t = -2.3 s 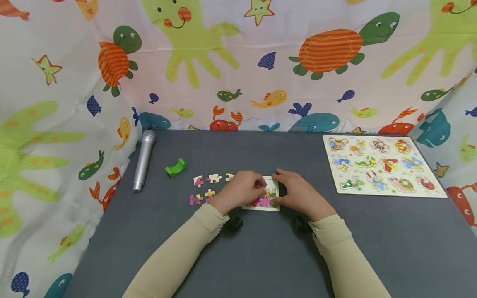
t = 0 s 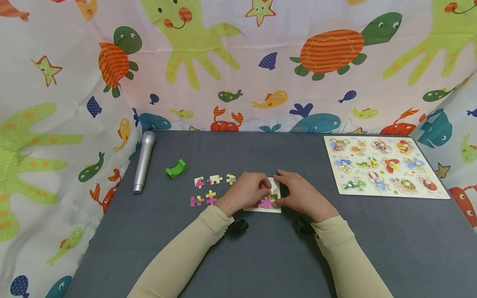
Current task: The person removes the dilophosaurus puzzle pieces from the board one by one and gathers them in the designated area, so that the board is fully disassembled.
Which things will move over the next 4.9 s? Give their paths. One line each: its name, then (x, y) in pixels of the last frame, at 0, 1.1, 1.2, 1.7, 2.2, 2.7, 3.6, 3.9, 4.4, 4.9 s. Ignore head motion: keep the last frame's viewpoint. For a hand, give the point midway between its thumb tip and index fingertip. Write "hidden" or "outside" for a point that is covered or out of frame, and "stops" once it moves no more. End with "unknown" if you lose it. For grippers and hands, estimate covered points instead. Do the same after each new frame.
yellow and green puzzle piece: (271, 194) (262, 190) (252, 188) (229, 190) (228, 195) (228, 194) hidden hidden hidden hidden
left hand: (271, 189) (262, 184) (253, 183) (230, 186) (228, 189) (228, 190) (252, 194) (254, 198) stops

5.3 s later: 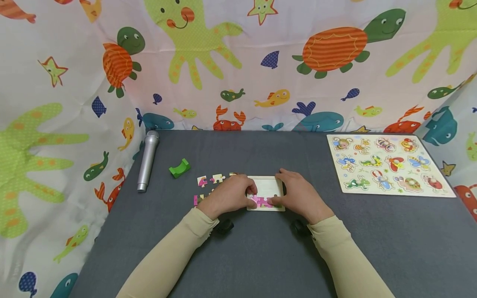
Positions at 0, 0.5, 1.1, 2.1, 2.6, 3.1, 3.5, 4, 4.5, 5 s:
pink and green corner puzzle piece: (256, 201) (256, 201) (255, 201) (248, 198) (207, 210) (195, 217) stops
left hand: (258, 200) (258, 197) (257, 194) (251, 193) (211, 204) (199, 210) (199, 210) (232, 201) (266, 202) (267, 202)

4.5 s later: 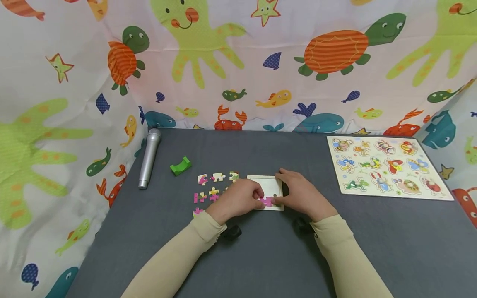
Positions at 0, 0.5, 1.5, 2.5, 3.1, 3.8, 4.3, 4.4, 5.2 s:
pink edge puzzle piece: (267, 202) (268, 201) (269, 201) (269, 200) (268, 201) (233, 200) (213, 207) (212, 209) (215, 211)
left hand: (265, 201) (267, 201) (266, 201) (266, 196) (266, 195) (234, 196) (213, 203) (213, 205) (215, 207)

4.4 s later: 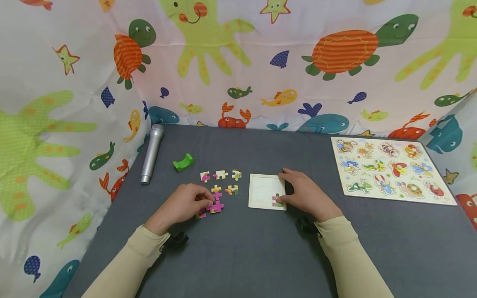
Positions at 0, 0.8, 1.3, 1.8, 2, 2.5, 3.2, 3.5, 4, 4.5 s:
left hand: (216, 202) (218, 205) (224, 201) (272, 196) (278, 195) (281, 198) (279, 194) stops

